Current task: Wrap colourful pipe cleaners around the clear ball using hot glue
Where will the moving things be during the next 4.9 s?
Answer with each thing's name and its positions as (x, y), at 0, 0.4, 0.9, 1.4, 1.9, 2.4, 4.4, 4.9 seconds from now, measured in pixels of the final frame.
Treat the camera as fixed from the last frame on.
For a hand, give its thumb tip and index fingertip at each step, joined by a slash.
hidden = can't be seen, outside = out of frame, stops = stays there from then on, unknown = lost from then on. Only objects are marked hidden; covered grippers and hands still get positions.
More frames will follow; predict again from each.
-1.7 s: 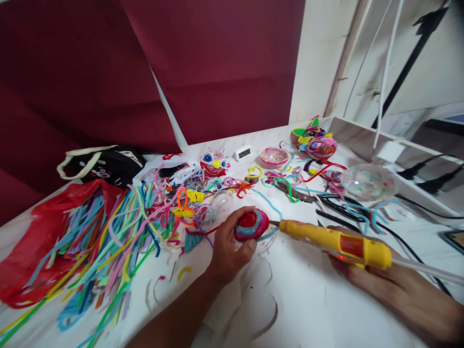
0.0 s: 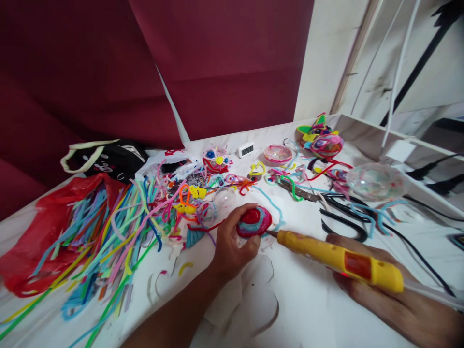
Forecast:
yellow hot glue gun: (342, 260) (343, 258) (346, 252) (347, 252) (348, 251) (346, 247) hidden (357, 244)
right hand: (332, 276)/(345, 288) (334, 271)/(345, 284) (338, 270)/(338, 274) (349, 273)/(331, 245) (349, 273)/(328, 242) (347, 269)/(325, 239) unknown

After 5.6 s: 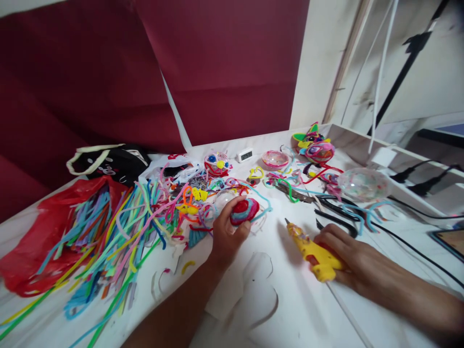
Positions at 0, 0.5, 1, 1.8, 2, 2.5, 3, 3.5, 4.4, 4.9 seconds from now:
clear ball wrapped with red and blue pipe cleaners: (246, 214) (252, 220) (253, 221) (260, 229) (262, 231) (271, 244) (279, 260) (285, 263) (284, 266) (282, 251)
light blue pipe cleaner: (268, 204) (276, 215) (279, 218) (285, 216) (286, 217) (293, 229) (304, 239) (309, 242) (312, 241) (286, 271)
left hand: (249, 221)/(245, 198) (253, 230)/(253, 203) (254, 232)/(254, 204) (265, 243)/(264, 210) (267, 246)/(268, 213) (271, 263)/(277, 223) (275, 284)/(283, 231) (288, 288)/(287, 232) (287, 293)/(282, 237) (278, 268)/(271, 227)
right hand: (323, 265)/(313, 253) (290, 228)/(280, 211) (286, 217)/(287, 221) (279, 223)/(287, 224) (279, 227)/(287, 226) (288, 243)/(292, 234) (301, 260)/(297, 245) (306, 263)/(293, 241) (313, 265)/(294, 234) (308, 257)/(282, 232)

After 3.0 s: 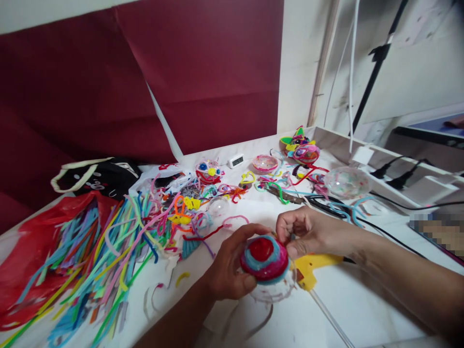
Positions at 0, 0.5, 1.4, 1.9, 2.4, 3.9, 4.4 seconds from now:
clear ball wrapped with red and blue pipe cleaners: (266, 265) (271, 267) (271, 270) (269, 255) (266, 237) (256, 229) (254, 231)
light blue pipe cleaner: (290, 242) (294, 244) (296, 243) (274, 275) (272, 252) (276, 246) (275, 247)
left hand: (262, 289)/(270, 236) (272, 292)/(273, 235) (271, 297)/(268, 242) (263, 272)/(258, 232) (254, 239)/(248, 216) (261, 241)/(251, 216) (257, 242)/(250, 217)
right hand: (287, 262)/(285, 248) (292, 265)/(282, 244) (298, 267)/(283, 237) (294, 259)/(271, 235) (287, 243)/(271, 229) (265, 240)/(265, 225) (263, 244)/(266, 228)

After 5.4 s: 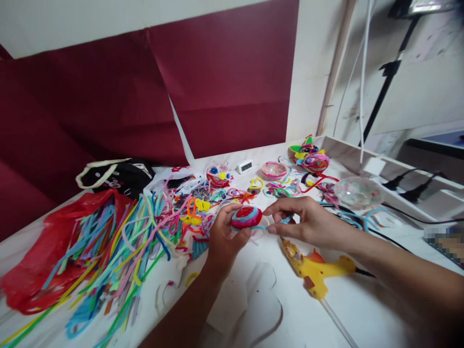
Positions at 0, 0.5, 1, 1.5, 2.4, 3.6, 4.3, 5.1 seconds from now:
light blue pipe cleaner: (276, 224) (275, 223) (270, 227) (264, 228) (272, 225) (275, 223) (274, 226) (270, 233)
right hand: (267, 230)/(264, 222) (269, 230)/(265, 226) (271, 230)/(268, 229) (270, 230)/(269, 235) (271, 226)/(271, 233) (270, 224)/(271, 231) (271, 227)/(271, 233) (267, 242)/(276, 240)

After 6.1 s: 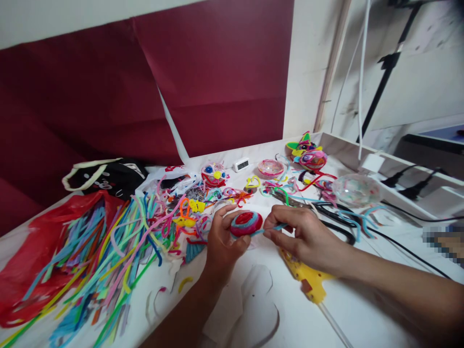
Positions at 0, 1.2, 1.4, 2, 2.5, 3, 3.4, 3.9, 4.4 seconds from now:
clear ball wrapped with red and blue pipe cleaners: (246, 226) (246, 227) (248, 228) (247, 227) (248, 227) (250, 229) (252, 231) (254, 235) (255, 238)
light blue pipe cleaner: (273, 228) (274, 229) (267, 234) (263, 231) (278, 221) (278, 220) (280, 221) (281, 223) (278, 230)
left hand: (251, 235)/(236, 209) (250, 236)/(236, 208) (251, 238)/(239, 210) (250, 235)/(235, 209) (251, 235)/(236, 207) (251, 239)/(238, 207) (252, 242)/(240, 206) (254, 247)/(243, 206) (254, 251)/(245, 211)
right hand: (268, 231)/(270, 238) (264, 236)/(269, 239) (263, 240)/(271, 244) (260, 230)/(269, 234) (260, 230)/(268, 231) (265, 231)/(269, 230) (266, 236)/(273, 230) (269, 241)/(276, 232) (272, 240)/(277, 230)

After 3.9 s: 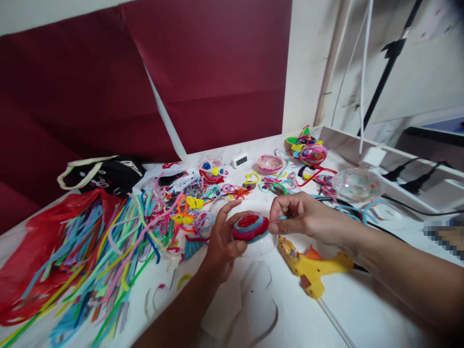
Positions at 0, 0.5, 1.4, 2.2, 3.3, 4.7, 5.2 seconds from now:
clear ball wrapped with red and blue pipe cleaners: (252, 232) (253, 235) (253, 218) (250, 220) (238, 219) (244, 224) (246, 226)
light blue pipe cleaner: (279, 219) (275, 226) (283, 234) (286, 235) (255, 213) (263, 215) (265, 217)
left hand: (251, 244)/(240, 202) (251, 248)/(243, 207) (246, 225)/(241, 206) (255, 229)/(243, 207) (247, 224)/(237, 206) (255, 237)/(242, 208) (257, 238)/(244, 208)
right hand: (266, 237)/(273, 228) (269, 237)/(275, 226) (266, 227)/(265, 211) (259, 231)/(263, 209) (280, 220)/(276, 209) unknown

